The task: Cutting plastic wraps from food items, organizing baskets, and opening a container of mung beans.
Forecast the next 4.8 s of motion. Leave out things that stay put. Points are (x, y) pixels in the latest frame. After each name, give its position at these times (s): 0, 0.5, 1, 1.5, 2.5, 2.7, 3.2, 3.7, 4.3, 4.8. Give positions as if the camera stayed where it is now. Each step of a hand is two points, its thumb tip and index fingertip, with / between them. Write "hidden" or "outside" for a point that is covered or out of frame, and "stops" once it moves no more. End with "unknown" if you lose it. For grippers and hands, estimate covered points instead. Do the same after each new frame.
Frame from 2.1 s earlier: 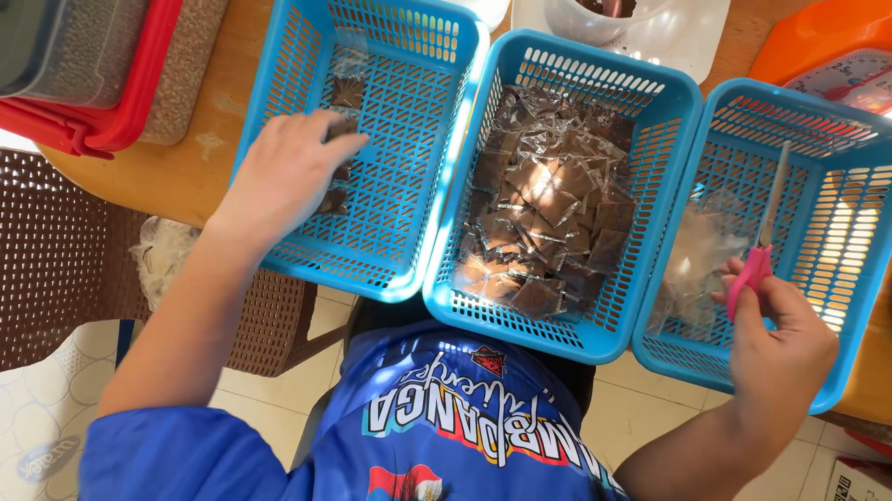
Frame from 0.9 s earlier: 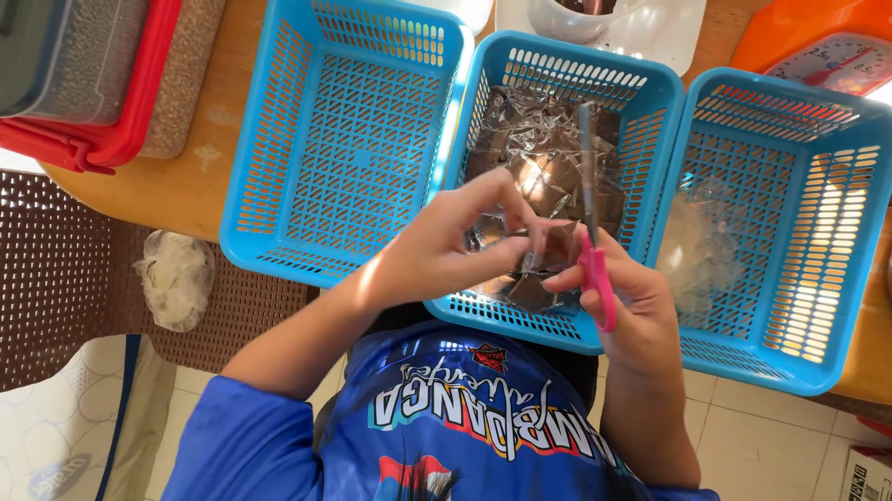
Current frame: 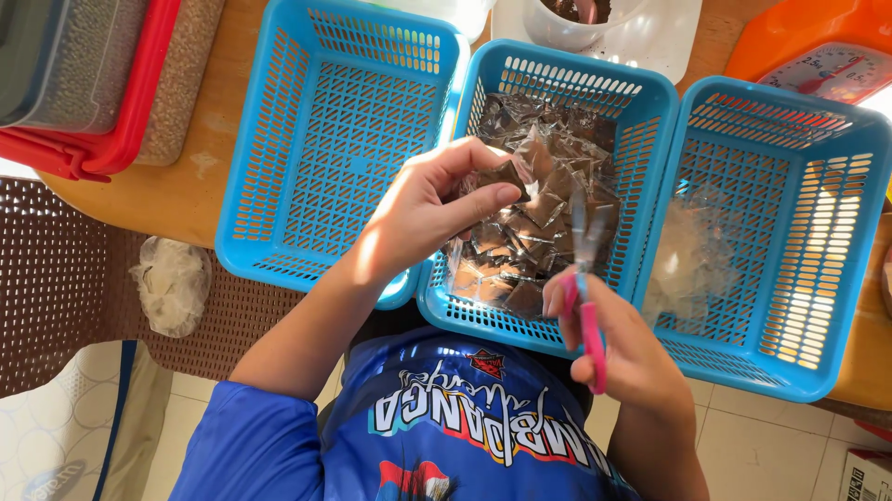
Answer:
pink-handled scissors: (584, 278) (564, 277) (563, 274) (560, 273) (556, 276) (557, 279) (574, 275) (631, 246) (593, 279) (563, 280)
strip of brown plastic-wrapped packets: (502, 181) (527, 178) (520, 188) (513, 190) (519, 200) (519, 201) (531, 216) (552, 231) (513, 186) (521, 183)
left hand: (512, 195)/(510, 187) (534, 196)/(511, 190) (537, 204)/(516, 196) (531, 201)/(508, 193) (528, 215)/(509, 204) (533, 221)/(515, 210) (538, 234)/(521, 223) (554, 236)/(560, 218) (515, 191)/(509, 187) (516, 196)/(510, 190)
right hand: (567, 388)/(547, 309) (553, 356)/(546, 331) (551, 330)/(560, 335) (549, 330)/(565, 344) (545, 327)/(566, 344) (544, 333)/(564, 346) (556, 325)/(565, 338) (592, 297)/(572, 256) (569, 369)/(564, 305) (557, 362)/(554, 332)

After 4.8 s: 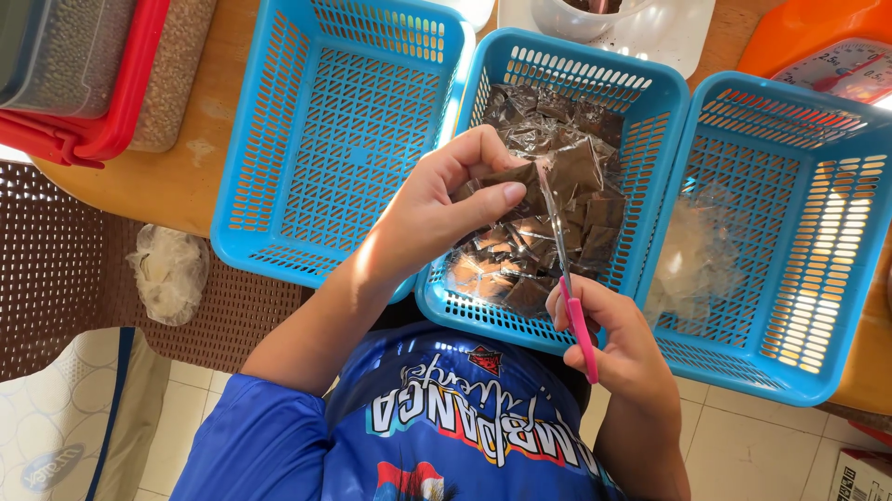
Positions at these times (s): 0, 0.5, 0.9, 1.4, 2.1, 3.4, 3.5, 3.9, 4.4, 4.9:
strip of brown plastic-wrapped packets: (527, 178) (526, 186) (524, 187) (521, 188) (517, 199) (526, 165) (527, 161) (527, 190) (523, 192) (519, 200)
left hand: (521, 192)/(514, 185) (525, 200)/(519, 191) (528, 198)/(523, 191) (529, 201)/(523, 191) (532, 204)/(507, 193) (521, 182)/(517, 175) (518, 178)/(514, 177) (528, 204)/(517, 202) (530, 205)/(520, 203) (527, 216)/(518, 213)
right hand: (558, 362)/(555, 331) (557, 346)/(558, 335) (556, 335)/(565, 340) (556, 330)/(568, 342) (559, 320)/(568, 333) (566, 385)/(548, 311) (551, 383)/(544, 326) (557, 355)/(557, 334) (553, 340)/(562, 339) (549, 334)/(566, 340)

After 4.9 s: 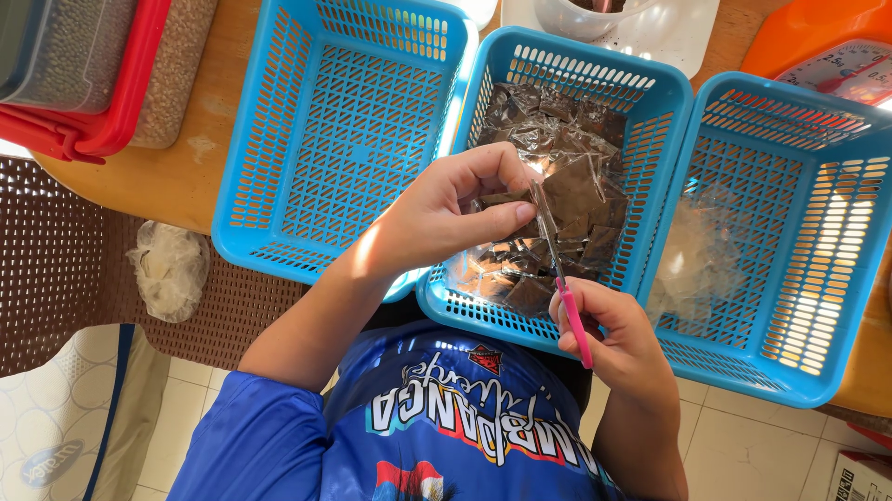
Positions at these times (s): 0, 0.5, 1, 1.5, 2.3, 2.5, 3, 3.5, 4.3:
pink-handled scissors: (560, 276) (560, 275) (639, 255) (676, 237) (561, 270) (561, 267) (562, 264) (564, 263) (609, 251)
strip of brown plastic-wrapped packets: (521, 199) (509, 200) (544, 228) (564, 223) (558, 177) (559, 177) (562, 175) (566, 182) (539, 223)
left hand: (529, 215)/(520, 212) (539, 209)/(529, 212) (567, 233)/(567, 218) (552, 234)/(545, 230) (543, 196)/(532, 195) (544, 196)/(532, 195) (545, 193)/(532, 194) (541, 204)/(528, 204) (539, 225)/(537, 210)
right hand: (549, 333)/(566, 340) (546, 327)/(564, 339) (580, 300)/(563, 266) (614, 276)/(600, 252) (552, 343)/(548, 321) (550, 335)/(550, 320) (550, 320)/(555, 324) (550, 319)/(560, 328) (573, 299)/(561, 282)

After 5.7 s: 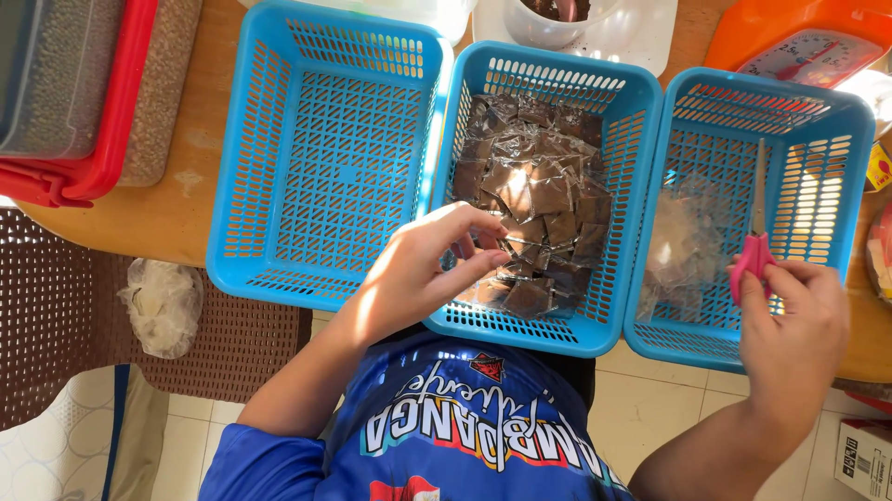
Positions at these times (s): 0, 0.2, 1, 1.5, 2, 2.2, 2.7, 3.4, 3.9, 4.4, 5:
pink-handled scissors: (757, 237) (765, 230) hidden hidden hidden hidden outside stops
blue plastic basket: (748, 220) (748, 220) (748, 220) (748, 220) (748, 220) (748, 220) (753, 252) (715, 473) (646, 342) (672, 380) (701, 422)
left hand: (505, 260)/(503, 241) (482, 249)/(477, 240) (461, 251)/(458, 252) (393, 195)/(476, 214) (529, 298)/(586, 248) (550, 378)/(558, 320) (540, 360)/(545, 321) (544, 348)/(554, 319) (546, 349)/(555, 323) (548, 345)/(557, 320) (551, 353)/(556, 316)

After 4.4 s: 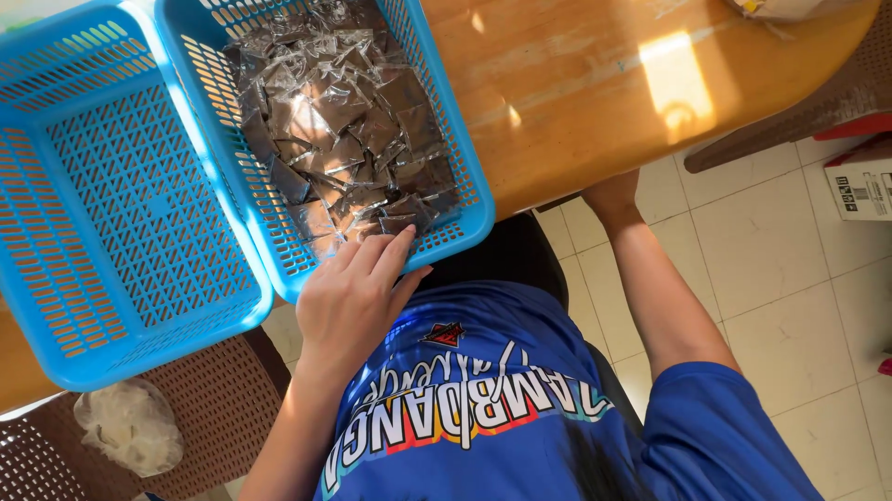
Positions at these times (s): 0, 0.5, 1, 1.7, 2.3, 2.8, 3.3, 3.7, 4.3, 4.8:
blue plastic basket: (114, 195) (114, 195) (114, 195) (114, 195) (114, 195) (112, 228) (124, 221) (139, 223) (182, 229) (276, 201)
blue plastic basket of brown packets: (332, 125) (332, 125) (332, 125) (332, 125) (332, 125) (376, 132) (616, 62) (595, 47) (590, 54) (578, 61)
blue plastic basket: (622, 221) (668, 243) (698, 130) (582, 65) stops
left hand: (422, 259)/(413, 230) (429, 265)/(410, 226) (419, 264)/(404, 239) (296, 338)/(217, 277) (256, 327)/(246, 328) (261, 324)/(241, 334) (278, 319)/(253, 332) (289, 323)/(264, 324) (326, 330)/(302, 335) (409, 319)/(385, 322)
right hand: (603, 141)/(620, 127) (775, 255)/(767, 261) (866, 147)/(828, 94) (679, 155)/(739, 111) (420, 242)/(415, 257) (515, 278)/(483, 284) (673, 192)/(658, 203) (656, 183)/(646, 185) (556, 215)/(564, 196) (575, 210)/(543, 201)

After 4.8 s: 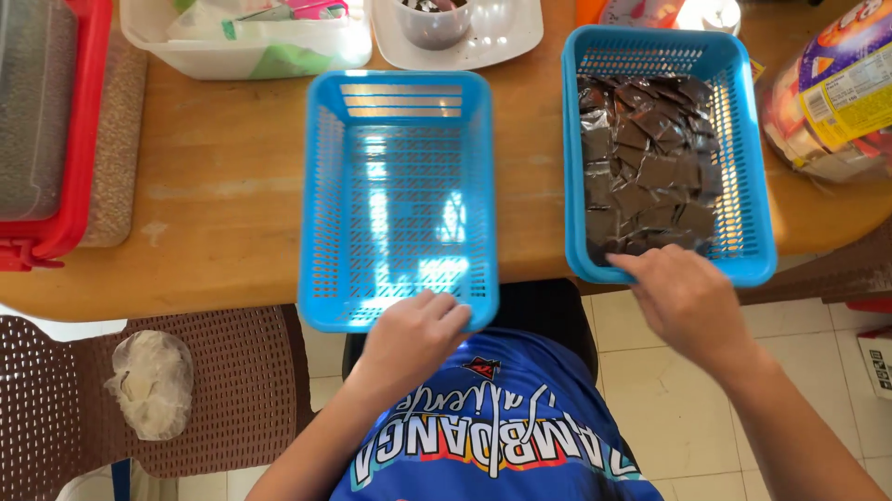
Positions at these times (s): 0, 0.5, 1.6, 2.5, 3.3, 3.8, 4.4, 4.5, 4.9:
blue plastic basket: (400, 200) (466, 186) hidden (419, 216) (491, 204) (679, 176) (686, 158) stops
blue plastic basket of brown packets: (666, 156) (705, 136) (377, 173) (135, 290) (189, 218) (322, 176) (398, 150) (416, 149) (429, 3)
blue plastic basket: (661, 161) (661, 161) (661, 161) (402, 188) (494, 192) (685, 167) (693, 151) stops
left hand: (471, 330)/(453, 324) (547, 334)/(537, 304) (270, 314)/(278, 290) (45, 466)/(67, 390) (102, 372)/(120, 292) (235, 288)/(248, 247) (290, 249)/(316, 206) (299, 234)/(317, 193) (189, 100)/(208, 47)
right hand: (641, 270)/(617, 254) (714, 245)/(686, 242) (586, 326)/(642, 247) (468, 307)/(464, 312) (503, 325)/(506, 285) (651, 300)/(675, 274) (619, 241)/(603, 138) (580, 219)/(542, 132) outside

